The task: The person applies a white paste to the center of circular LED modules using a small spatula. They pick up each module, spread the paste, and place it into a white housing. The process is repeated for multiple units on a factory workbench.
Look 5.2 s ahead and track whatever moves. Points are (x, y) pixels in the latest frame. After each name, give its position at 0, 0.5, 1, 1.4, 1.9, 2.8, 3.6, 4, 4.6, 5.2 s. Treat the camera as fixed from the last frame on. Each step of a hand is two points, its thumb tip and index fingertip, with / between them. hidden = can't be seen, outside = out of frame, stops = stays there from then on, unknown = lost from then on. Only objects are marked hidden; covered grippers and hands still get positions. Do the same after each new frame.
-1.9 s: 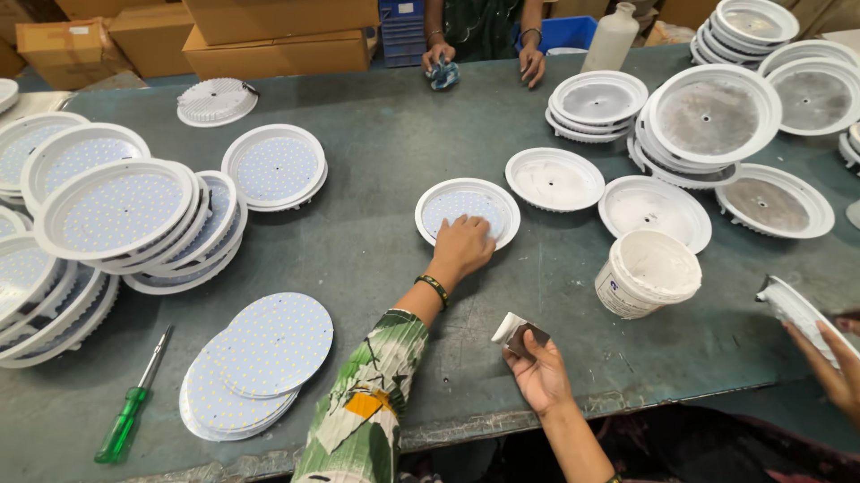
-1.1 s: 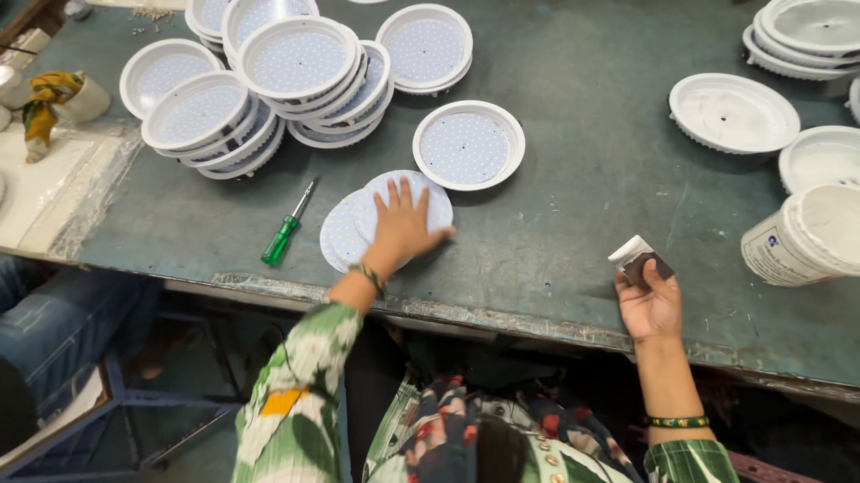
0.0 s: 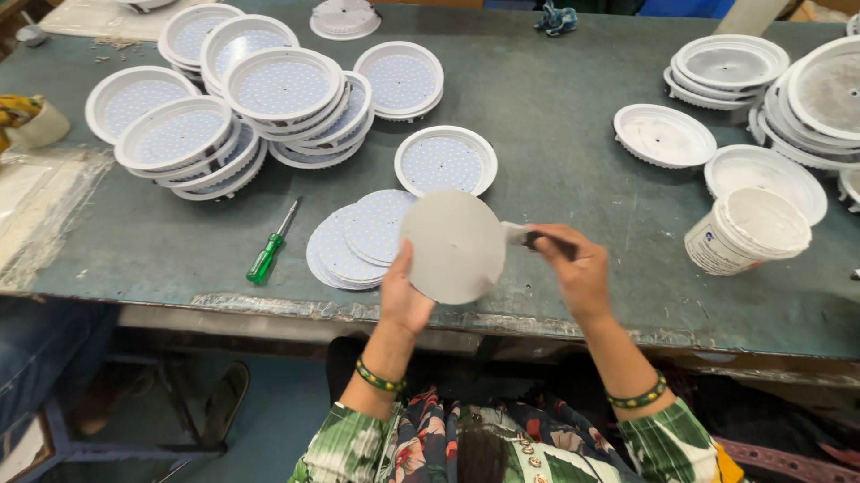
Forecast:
small flat spatula: (537, 239) (503, 235) (485, 241) (469, 272) (479, 310) (501, 257) (500, 252) (506, 280) (513, 294) (497, 272)
round LED module disc: (453, 247) (493, 277) (482, 277) (473, 275) (470, 281) (473, 288) (471, 283) (470, 279) (469, 268) (474, 281)
left hand: (404, 244)/(429, 230) (457, 256)/(488, 242) (456, 252)/(488, 241) (447, 247)/(471, 239) (419, 241)/(471, 238) (415, 256)/(470, 244) (422, 257)/(476, 247) (425, 259)/(470, 242) (422, 256)/(460, 236) (427, 262)/(473, 248)
right hand: (540, 242)/(534, 228) (510, 245)/(503, 229) (504, 262)/(490, 243) (490, 283)/(476, 268) (498, 320)/(483, 311) (523, 275)/(504, 263) (521, 262)/(506, 252) (528, 291)/(510, 279) (532, 298)/(515, 283) (527, 282)/(504, 271)

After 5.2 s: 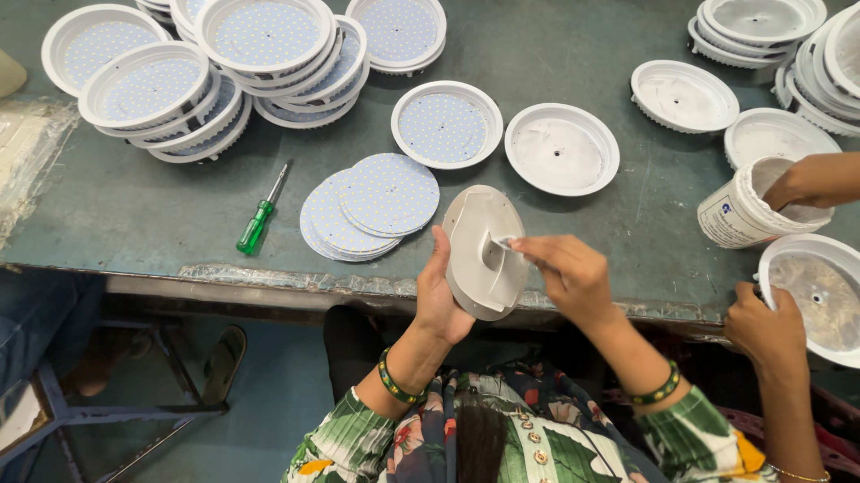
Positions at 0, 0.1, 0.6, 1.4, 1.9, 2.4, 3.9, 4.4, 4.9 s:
small flat spatula: (508, 243) (507, 258) (481, 230) (497, 262) (499, 302) (545, 217) (453, 271) (485, 323) (643, 238)
round LED module disc: (484, 252) (483, 251) (484, 254) (485, 259) (482, 251) (493, 258) (471, 262) (477, 264) (518, 199)
left hand: (434, 230)/(482, 216) (432, 230)/(481, 215) (438, 231)/(486, 219) (439, 232)/(490, 224) (433, 227)/(480, 215) (450, 240)/(485, 216) (423, 226)/(472, 218) (424, 223)/(470, 210) (459, 158)/(499, 159)
right hand: (539, 254)/(516, 242) (536, 271)/(514, 260) (512, 241)/(496, 227) (528, 267)/(509, 254) (524, 310)/(509, 296) (542, 220)/(543, 206) (478, 281)/(460, 268) (526, 331)/(495, 327) (654, 243)/(653, 234)

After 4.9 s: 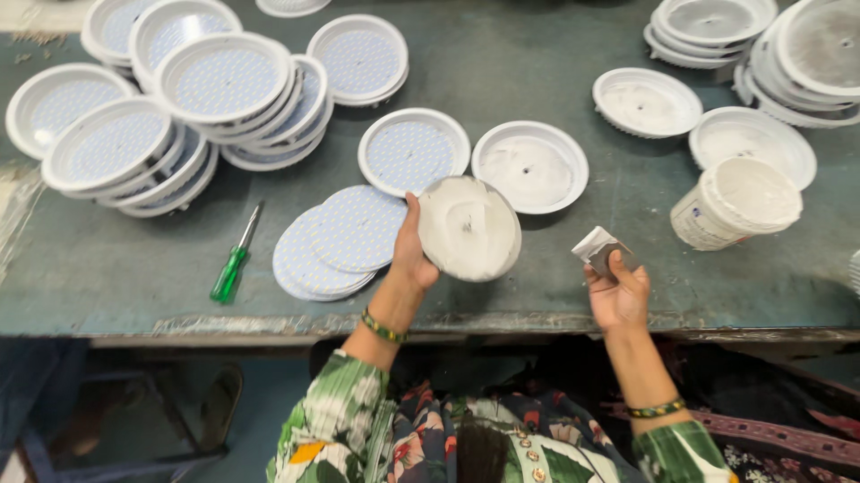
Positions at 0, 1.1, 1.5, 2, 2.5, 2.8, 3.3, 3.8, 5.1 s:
small flat spatula: (602, 251) (603, 255) (602, 258) (600, 257) (601, 260) (598, 264) (601, 258) (608, 249) (779, 174)
round LED module disc: (469, 228) (528, 152) (412, 150) (413, 146) (403, 143) stops
round white housing: (529, 166) (526, 153) (411, 151) (412, 147) (403, 143) stops
round white housing: (646, 102) (646, 102) (646, 102) (646, 102) (646, 102) (646, 102) (623, 112) (566, 160) (511, 166)
left hand: (408, 193)/(450, 189) (521, 201)/(535, 182) (432, 188)/(437, 169) (438, 198)/(434, 176) (452, 204)/(443, 178) (557, 200)/(554, 181) (591, 132)/(582, 137) (516, 193)/(514, 195) (261, 248)/(255, 231)
right hand: (613, 256)/(611, 247) (618, 255)/(617, 247) (614, 258)/(614, 251) (614, 259)/(610, 251) (614, 260)/(612, 253) (614, 261)/(609, 255) (817, 284)/(793, 248) outside (771, 173)/(775, 163)

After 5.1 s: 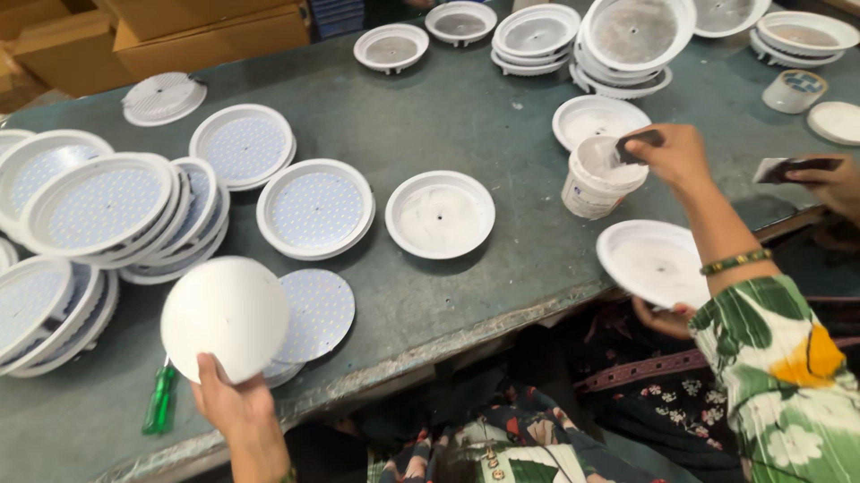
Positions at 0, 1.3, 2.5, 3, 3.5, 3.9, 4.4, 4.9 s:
small flat spatula: (634, 146) (630, 144) (408, 300) (451, 272) (442, 268) (445, 271) (445, 274) (402, 296)
round LED module disc: (226, 319) (403, 307) (413, 315) (399, 318) (389, 308) (392, 312) (385, 318) (395, 312)
round LED module disc: (226, 321) (404, 307) (406, 323) (392, 325) (383, 314) (388, 314) (376, 323) (359, 336)
left hand: (201, 358)/(191, 342) (357, 313)/(375, 298) (360, 317)/(396, 293) (351, 322)/(354, 309) (361, 325)/(324, 307) (351, 339)/(332, 321) (342, 328)/(352, 303) (375, 315)/(373, 279)
right hand: (629, 147)/(628, 139) (632, 141)/(625, 136) (436, 315)/(408, 310) (467, 271)/(464, 263) (459, 267)/(454, 262) (462, 270)/(457, 264) (450, 275)/(445, 266) (407, 305)/(399, 289)

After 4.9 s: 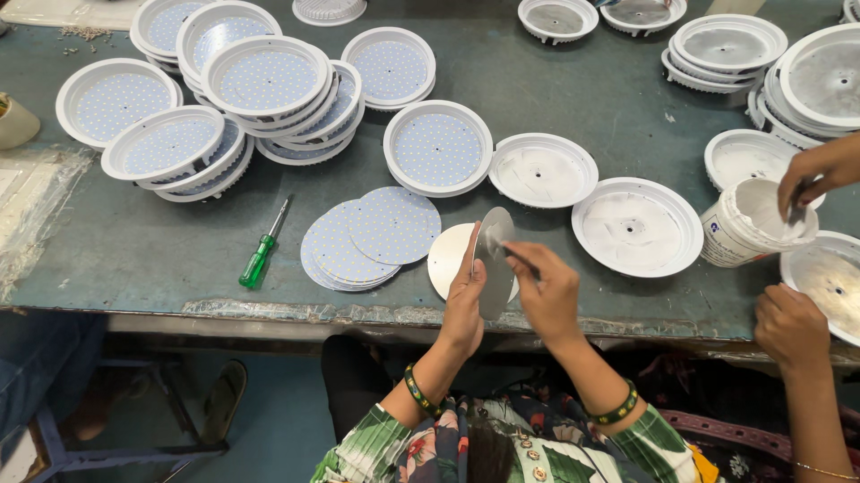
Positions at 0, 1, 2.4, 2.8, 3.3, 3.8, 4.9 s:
small flat spatula: (508, 250) (527, 227) (504, 320) (488, 254) (472, 274) (515, 335) (509, 312)
round LED module disc: (493, 263) (497, 262) (481, 275) (485, 272) (484, 273) (486, 285) (481, 270)
left hand: (477, 258)/(480, 226) (492, 265)/(490, 228) (431, 237)/(462, 215) (444, 244)/(464, 214) (443, 241)/(463, 215) (439, 244)/(467, 227) (435, 250)/(455, 225)
right hand: (509, 260)/(507, 242) (525, 225)/(522, 215) (531, 317)/(513, 311) (517, 263)/(500, 248) (504, 282)/(482, 271) (536, 342)/(524, 334) (529, 329)/(515, 311)

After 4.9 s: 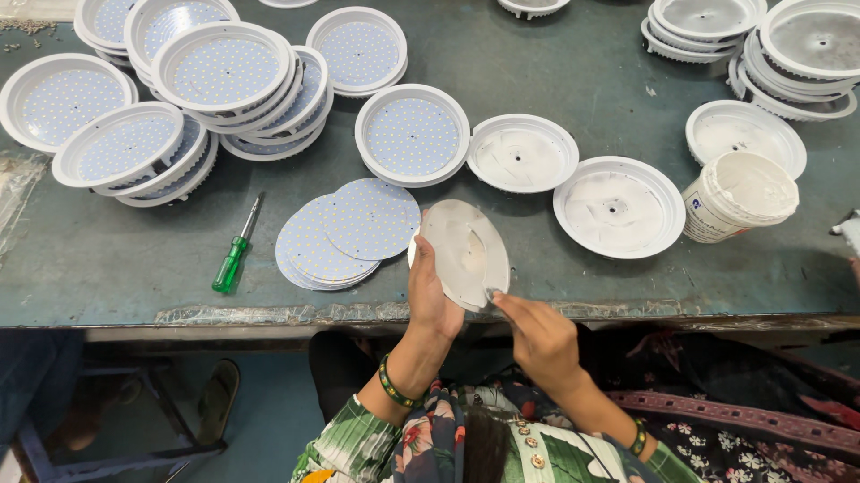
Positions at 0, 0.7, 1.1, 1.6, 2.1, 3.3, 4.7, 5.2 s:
small flat spatula: (494, 297) (494, 249) (494, 298) (485, 308) (496, 256) (583, 265) (509, 273) (538, 259)
round LED module disc: (465, 255) (472, 260) (468, 257) (476, 264) (483, 261) (515, 101) (526, 148) (526, 148)
round LED module disc: (451, 256) (451, 256) (451, 256) (451, 256) (451, 256) (451, 256) (469, 276) (487, 280)
left hand: (416, 237)/(436, 210) (420, 238)/(443, 209) (417, 241)/(437, 212) (428, 241)/(450, 213) (436, 241)/(457, 211) (513, 107)/(518, 89) (450, 279)/(416, 233) (449, 253)/(462, 232)
right hand: (515, 313)/(500, 295) (516, 256)/(503, 248) (525, 296)/(500, 285) (514, 311)/(495, 303) (520, 265)/(508, 254) (584, 266)/(580, 256) (520, 271)/(516, 264) (540, 256)/(533, 248)

